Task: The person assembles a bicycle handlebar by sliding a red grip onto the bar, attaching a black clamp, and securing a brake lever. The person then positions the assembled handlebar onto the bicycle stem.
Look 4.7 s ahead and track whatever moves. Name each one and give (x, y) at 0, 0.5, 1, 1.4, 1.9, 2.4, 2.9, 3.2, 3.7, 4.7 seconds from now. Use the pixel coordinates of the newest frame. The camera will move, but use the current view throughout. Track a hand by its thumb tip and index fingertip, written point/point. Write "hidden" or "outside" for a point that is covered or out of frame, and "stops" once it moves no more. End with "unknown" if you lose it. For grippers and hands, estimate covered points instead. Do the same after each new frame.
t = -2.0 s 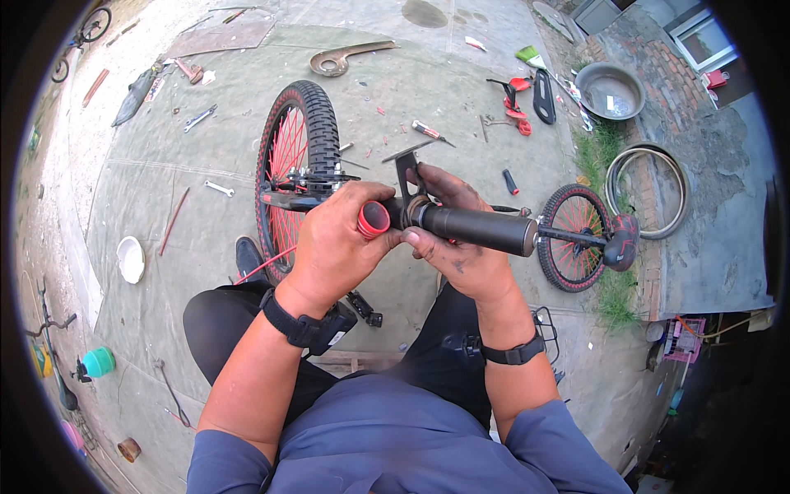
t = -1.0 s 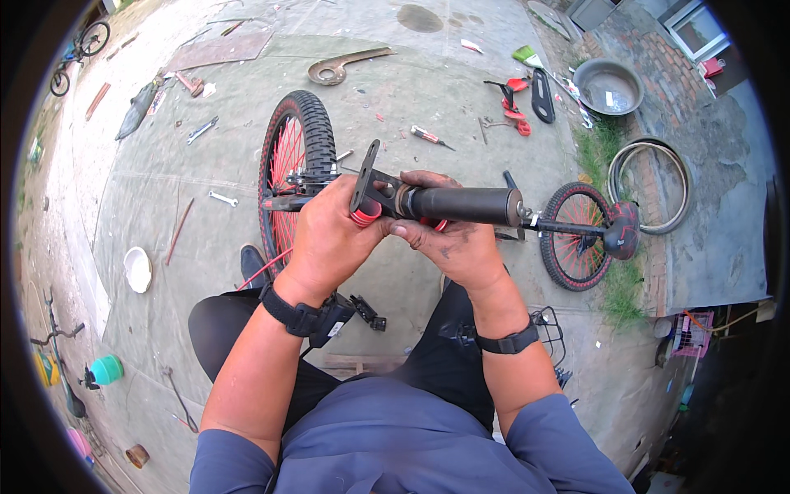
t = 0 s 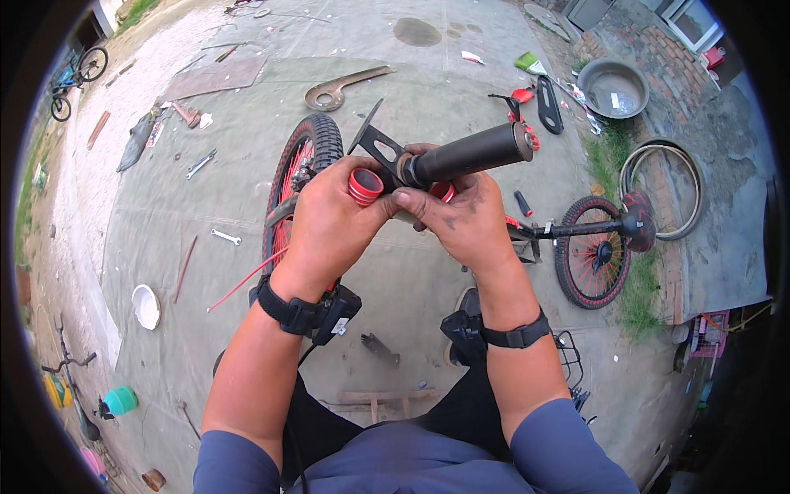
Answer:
red ribbed spacer sleeve: (364, 186) (366, 170) (364, 170) (361, 172) (357, 175) (358, 175) (361, 177) stops
red ribbed spacer sleeve: (442, 191) (454, 168) (455, 166) (458, 164) (466, 162) (475, 164) (484, 164) (481, 162) (486, 162) (510, 155)
black cylindrical stem post: (469, 153) (471, 129) (468, 126) (468, 129) (467, 132) stops
black slotted T-shaped bracket: (379, 144) (380, 127) (376, 127) (374, 130) (370, 133) (372, 134) (375, 136) (378, 132) stops
black and red bicycle: (407, 212) (413, 196) (416, 197) (417, 201) (420, 201) (425, 203) (428, 203) (430, 203) (433, 202) (443, 196)
left hand: (399, 198)/(375, 175) (403, 184)/(379, 159) (400, 184)/(376, 158) (397, 188)/(374, 163) (395, 189)/(372, 166) (397, 190)/(374, 164) stops
right hand: (395, 196)/(409, 157) (418, 160)/(422, 133) (413, 159)/(418, 138) (409, 159)/(420, 127) (417, 164)/(423, 126) (421, 164)/(434, 120) (427, 160)/(443, 126) (425, 158)/(444, 128) (434, 152)/(455, 120) (452, 150)/(475, 108)

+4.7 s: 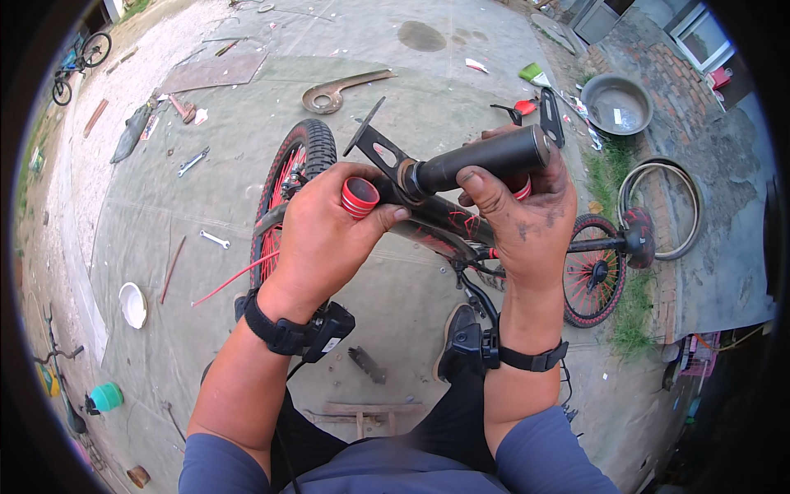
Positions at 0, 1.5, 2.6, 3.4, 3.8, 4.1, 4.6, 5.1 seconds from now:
red ribbed spacer sleeve: (359, 196) (358, 196) hidden (357, 198) (357, 197) (356, 197) (356, 199) (340, 196)
red ribbed spacer sleeve: (521, 188) (502, 193) (494, 191) (493, 189) (504, 193) (529, 189) (519, 197) (521, 188)
black cylindrical stem post: (481, 161) (484, 160) (484, 159) (485, 159) (485, 158) (502, 153) (517, 150) (516, 145)
right hand: (457, 178)/(485, 130) (452, 185)/(473, 135) (438, 173)/(466, 147) (434, 167)/(469, 137) (448, 179)/(472, 140) (471, 164)/(500, 133) (510, 167)/(523, 107) (515, 158)/(517, 103)

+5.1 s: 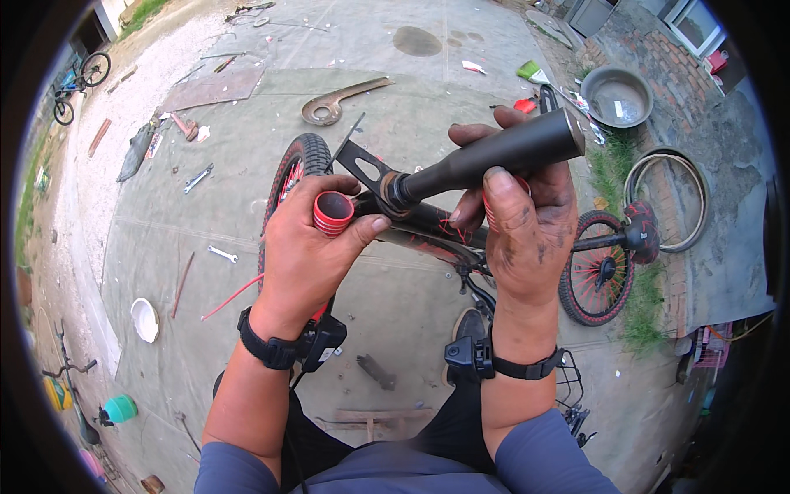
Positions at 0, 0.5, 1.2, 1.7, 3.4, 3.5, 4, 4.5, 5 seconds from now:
red ribbed spacer sleeve: (332, 212) (299, 225) (401, 220) (391, 202) (601, 75) (609, 91) (515, 127) (482, 129) (451, 152)
red ribbed spacer sleeve: (504, 198) (516, 188) (494, 207) (550, 189) hidden hidden hidden (482, 186) (532, 177)
black cylindrical stem post: (496, 154) (497, 152) (483, 144) (461, 146) hidden hidden (492, 113) (491, 121) (485, 125)
black slotted T-shaped bracket: (360, 163) (360, 163) (340, 141) (335, 139) hidden hidden hidden hidden hidden
black and red bicycle: (432, 231) (433, 231) (445, 244) (464, 241) (442, 232) (443, 233) (438, 233) (439, 235) (463, 240)
left hand: (382, 221)/(351, 192) (327, 202)/(325, 182) (413, 208)/(419, 153) (412, 196)/(409, 158) (621, 128)/(621, 41) (611, 136)/(628, 65) (498, 169)/(511, 74) (400, 192)/(427, 110) (406, 185)/(414, 105)
right hand: (494, 169)/(497, 110) (486, 170)/(495, 112) (474, 171)/(481, 113) (576, 157)/(538, 120) (438, 170)/(448, 139) (439, 170)/(448, 141) (433, 168)/(446, 134) (434, 173)/(464, 122) (490, 157)/(504, 109)

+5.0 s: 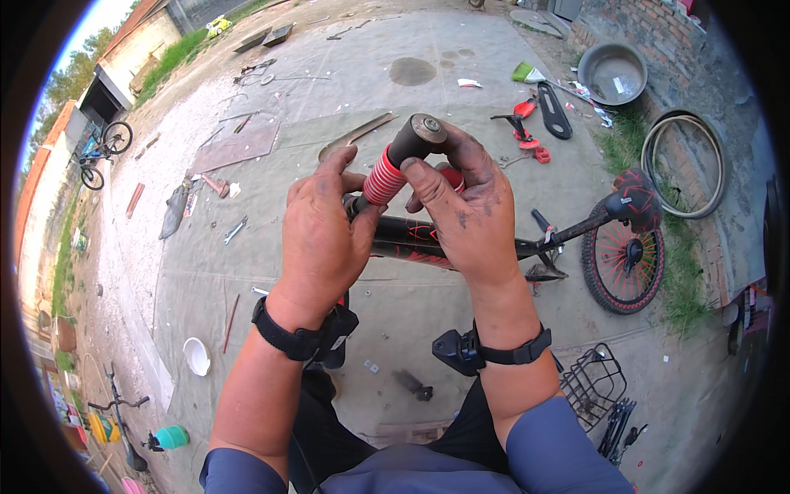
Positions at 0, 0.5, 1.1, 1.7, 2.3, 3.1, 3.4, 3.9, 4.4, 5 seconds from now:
red ribbed spacer sleeve: (385, 177) (367, 198) (366, 189) (366, 193) (364, 196) (365, 202) (361, 208) (365, 212) hidden hidden
red ribbed spacer sleeve: (449, 178) (457, 174) (475, 134) (439, 128) (439, 128) (399, 175) (387, 186) stops
black cylindrical stem post: (407, 148) (403, 156) (405, 155) (400, 166) (402, 168) (408, 160) (409, 162) stops
left hand: (368, 208)/(353, 149) (395, 201)/(385, 143) (400, 189)/(391, 147) (407, 198)/(395, 154) (402, 203)/(398, 155) (408, 205)/(393, 138) (404, 210)/(393, 160) (402, 216)/(386, 173) (399, 213)/(383, 170) (401, 214)/(381, 168)
right hand: (401, 173)/(417, 131) (404, 164)/(415, 132) (480, 145)/(500, 92) (447, 146)/(464, 90) (438, 147)/(453, 91) (416, 160)/(417, 132) (421, 160)/(418, 129) (433, 156)/(418, 128) stops

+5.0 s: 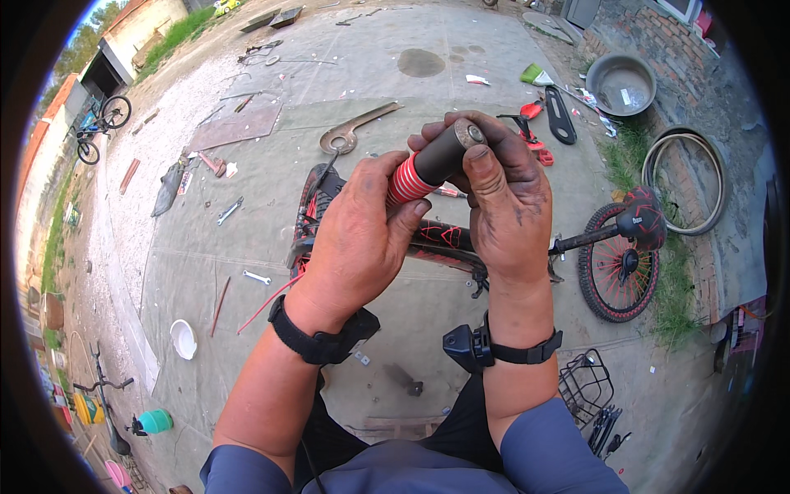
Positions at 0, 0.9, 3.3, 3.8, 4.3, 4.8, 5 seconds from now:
red ribbed spacer sleeve: (410, 180) (413, 175) hidden hidden hidden (419, 161) (417, 163)
black cylindrical stem post: (441, 156) (445, 153) hidden hidden hidden (447, 131) (447, 135)
black handlebar stem clamp: (413, 387) (413, 387) (413, 387) (411, 386) (418, 383) (440, 318) (492, 275)
left hand: (419, 207)/(403, 156) (453, 190)/(418, 135) unknown
right hand: (475, 151)/(453, 118) (474, 148)/(455, 114) (412, 368)/(412, 359) (421, 400)/(413, 390) (424, 387)/(424, 381) (465, 322)/(449, 303) (524, 296)/(504, 251)

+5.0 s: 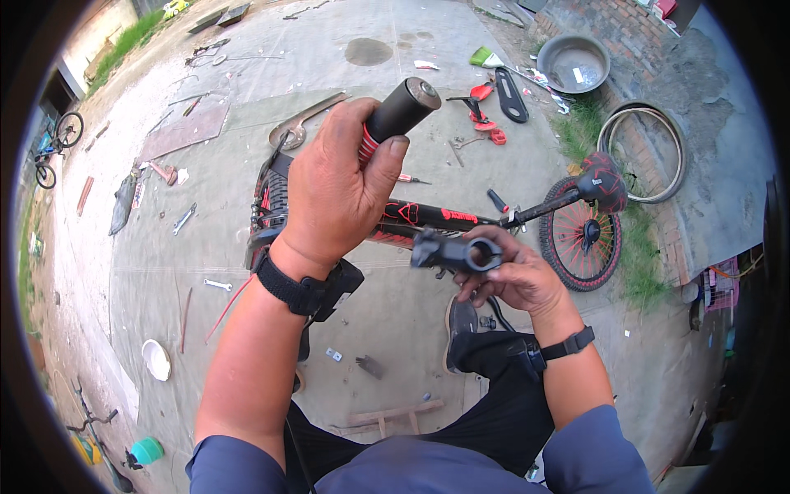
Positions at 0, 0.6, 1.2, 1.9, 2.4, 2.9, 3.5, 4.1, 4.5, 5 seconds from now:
black cylindrical stem post: (399, 112) (396, 122) (396, 124) (397, 124) (397, 130) (398, 129) hidden hidden hidden hidden
black and red bicycle: (413, 224) (425, 228) (428, 228) (410, 227) (403, 229) (403, 230) (396, 245) (392, 241) (389, 238) (404, 203)
black handlebar stem clamp: (457, 252) (522, 126) (495, 123) (476, 211) (459, 197) (460, 201) (419, 345) hidden hidden hidden
left hand: (402, 142)/(377, 112) (401, 149)/(378, 114) (403, 153)/(378, 119) (403, 156)/(377, 119) (403, 159)/(379, 122) (404, 158)/(380, 120) (409, 121)/(389, 92) unknown
right hand: (491, 272)/(466, 228) (567, 173)/(548, 126) (532, 155)/(518, 102) (478, 148)/(463, 118) (430, 131)/(411, 90) (437, 123)/(423, 87) (398, 329)/(404, 326) (393, 385)/(388, 378) (381, 381)/(381, 382) (376, 381)/(373, 380)

